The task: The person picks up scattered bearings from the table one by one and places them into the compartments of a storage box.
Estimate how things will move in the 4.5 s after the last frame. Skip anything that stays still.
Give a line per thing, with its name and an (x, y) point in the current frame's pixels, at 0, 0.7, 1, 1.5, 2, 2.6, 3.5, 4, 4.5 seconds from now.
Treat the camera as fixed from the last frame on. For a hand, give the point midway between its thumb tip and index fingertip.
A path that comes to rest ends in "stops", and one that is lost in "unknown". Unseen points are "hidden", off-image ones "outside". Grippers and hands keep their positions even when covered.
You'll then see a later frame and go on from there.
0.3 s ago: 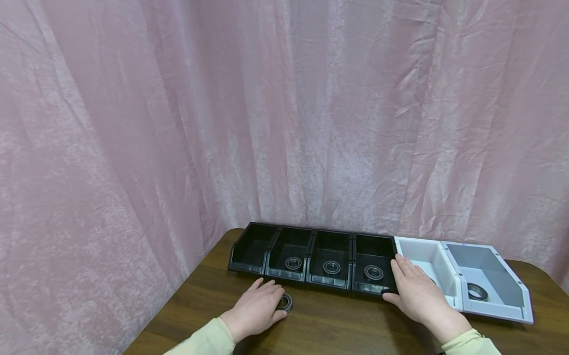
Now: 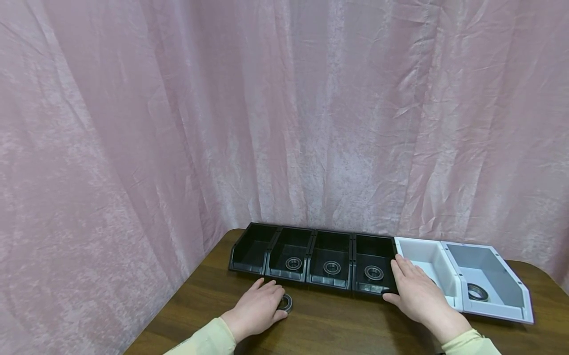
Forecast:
round metal ball bearing: (284, 303) (284, 304) (284, 304) (283, 298) (279, 287) (273, 272) (269, 256) (266, 248) (262, 244)
left hand: (283, 304) (283, 306) (283, 304) (282, 299) (278, 288) (272, 272) (267, 256) (264, 248) (260, 245)

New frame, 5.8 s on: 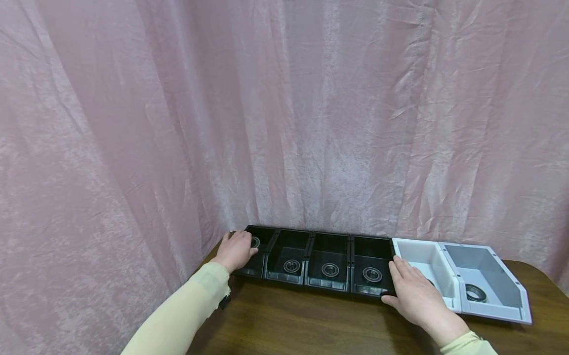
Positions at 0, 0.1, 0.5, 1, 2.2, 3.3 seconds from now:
round metal ball bearing: (253, 243) (254, 243) (253, 246) (256, 249) (258, 257) hidden

